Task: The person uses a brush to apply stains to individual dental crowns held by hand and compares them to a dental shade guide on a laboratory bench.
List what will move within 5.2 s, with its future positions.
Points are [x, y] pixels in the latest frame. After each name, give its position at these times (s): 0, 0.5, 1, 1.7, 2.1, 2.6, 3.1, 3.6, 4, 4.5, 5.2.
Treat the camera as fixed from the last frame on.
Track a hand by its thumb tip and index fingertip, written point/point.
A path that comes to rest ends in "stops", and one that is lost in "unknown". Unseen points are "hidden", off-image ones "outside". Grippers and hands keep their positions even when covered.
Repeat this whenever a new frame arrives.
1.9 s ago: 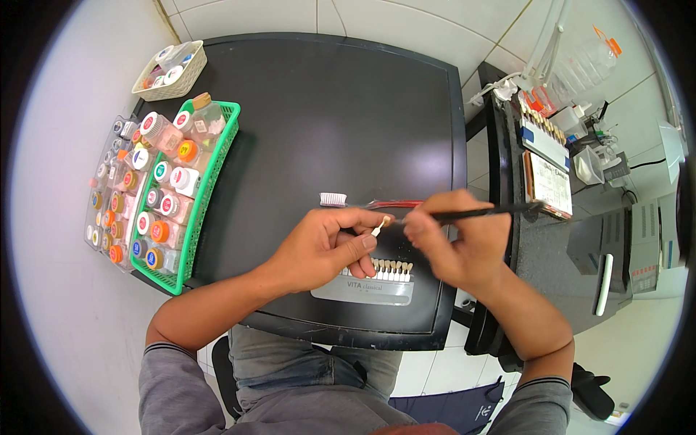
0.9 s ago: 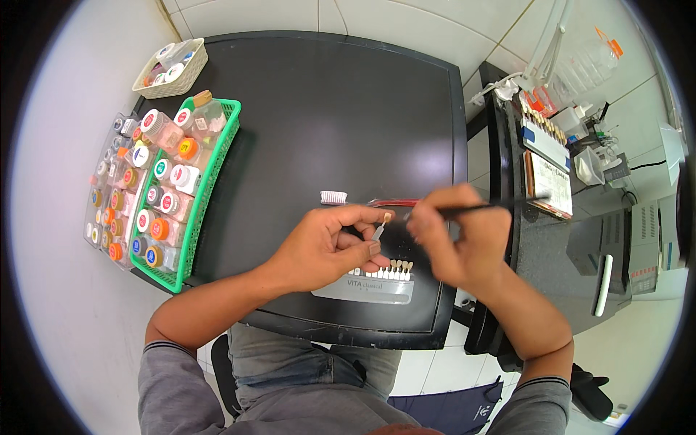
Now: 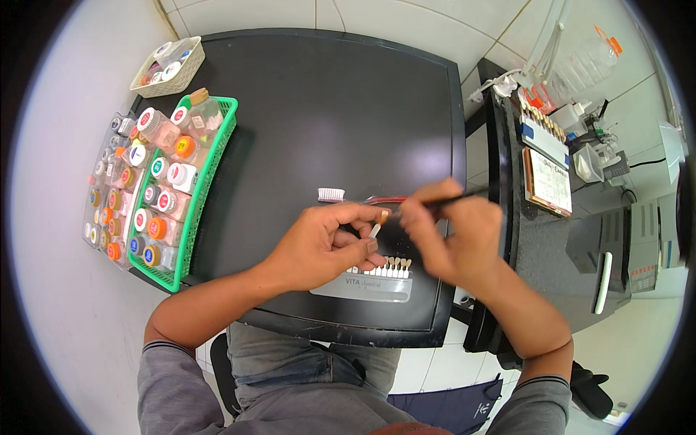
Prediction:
thin black-handled paintbrush: [451, 201] [460, 191] [454, 189] [453, 192] [451, 200] [459, 199] [470, 186] [469, 181] [410, 196] [410, 202] [467, 199]
tooth-shaped shade guide tab: [376, 228] [374, 230] [376, 233] [376, 235] [376, 234] [376, 234] [376, 233] [376, 232] [373, 220] [376, 218] [366, 217]
left hand: [370, 247]/[386, 218] [366, 248]/[385, 218] [363, 249]/[386, 223] [361, 252]/[385, 225] [372, 250]/[389, 223] [374, 249]/[392, 224] [374, 249]/[393, 224] [376, 245]/[393, 219] [368, 233]/[392, 218] [367, 229]/[382, 211] [362, 226]/[383, 206]
right hand: [404, 209]/[415, 211] [414, 202]/[418, 205] [398, 208]/[412, 203] [394, 212]/[408, 207] [402, 207]/[413, 205] [404, 207]/[415, 204] [406, 205]/[418, 204] [428, 185]/[429, 179] [411, 208]/[389, 198] [401, 207]/[393, 200] [408, 205]/[415, 197]

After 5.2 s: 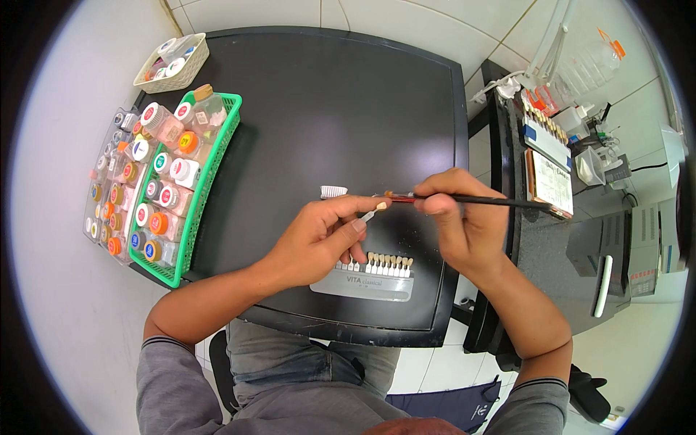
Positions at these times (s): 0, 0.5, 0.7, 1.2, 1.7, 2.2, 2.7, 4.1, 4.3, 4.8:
thin black-handled paintbrush: [470, 199] [474, 198] [463, 199] [462, 207] [469, 203] [473, 205] [468, 204] [453, 212] [468, 205] [453, 216]
left hand: [364, 225]/[385, 205] [365, 225]/[387, 204] [363, 225]/[387, 205] [363, 226]/[388, 208] [364, 227]/[387, 209] [367, 225]/[385, 205] [356, 215]/[375, 190] [358, 219]/[383, 204] stops

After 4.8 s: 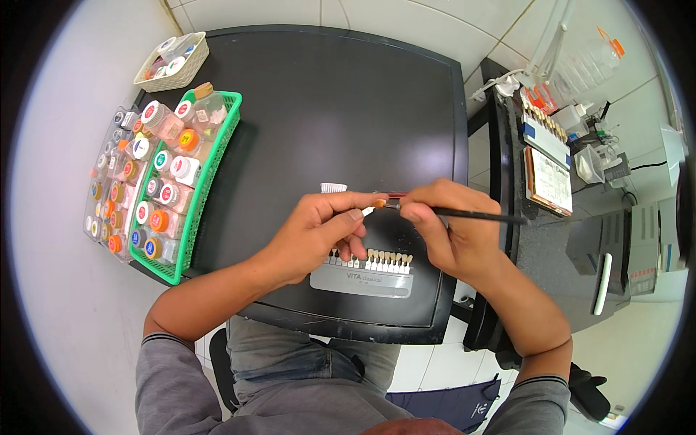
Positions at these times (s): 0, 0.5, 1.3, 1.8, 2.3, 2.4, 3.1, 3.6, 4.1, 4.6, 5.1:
thin black-handled paintbrush: [452, 212] [447, 190] [442, 175] [467, 204] [469, 201] [469, 204] [478, 193] [480, 188] [477, 195] [467, 211] [466, 214]
right hand: [407, 207]/[411, 204] [416, 177]/[409, 172] [416, 182]/[403, 170] [410, 205]/[415, 193] [407, 204]/[412, 196] [416, 199]/[418, 195] [413, 198]/[417, 196] [420, 188]/[425, 188] [420, 194]/[423, 197] [406, 206]/[410, 205] [408, 205]/[411, 203]

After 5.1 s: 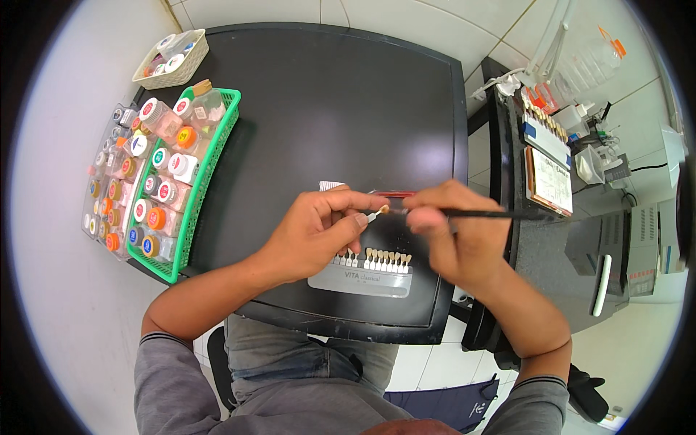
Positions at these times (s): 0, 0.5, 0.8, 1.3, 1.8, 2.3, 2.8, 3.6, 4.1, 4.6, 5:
thin black-handled paintbrush: [465, 213] [456, 224] [454, 218] [463, 198] [445, 170] [429, 204] [402, 212] [384, 223] [386, 232] stops
tooth-shaped shade guide tab: [373, 215] [372, 215] [371, 215] [371, 212] [372, 195] [377, 209] [370, 238] [365, 249] [363, 259] stops
left hand: [365, 219]/[385, 210] [365, 219]/[385, 209] [365, 218]/[383, 206] [363, 215]/[383, 203] [366, 201]/[373, 168] [373, 212]/[381, 180] [321, 284]/[317, 234] [319, 288]/[312, 249] stops
right hand: [407, 203]/[410, 201] [394, 218]/[398, 215] [398, 210]/[401, 208] [408, 195]/[410, 198] [421, 169]/[415, 165] [400, 206]/[390, 194] [379, 223]/[375, 217] [371, 236]/[366, 224] [370, 248]/[369, 240] [379, 246]/[375, 232] [376, 251]/[371, 236]

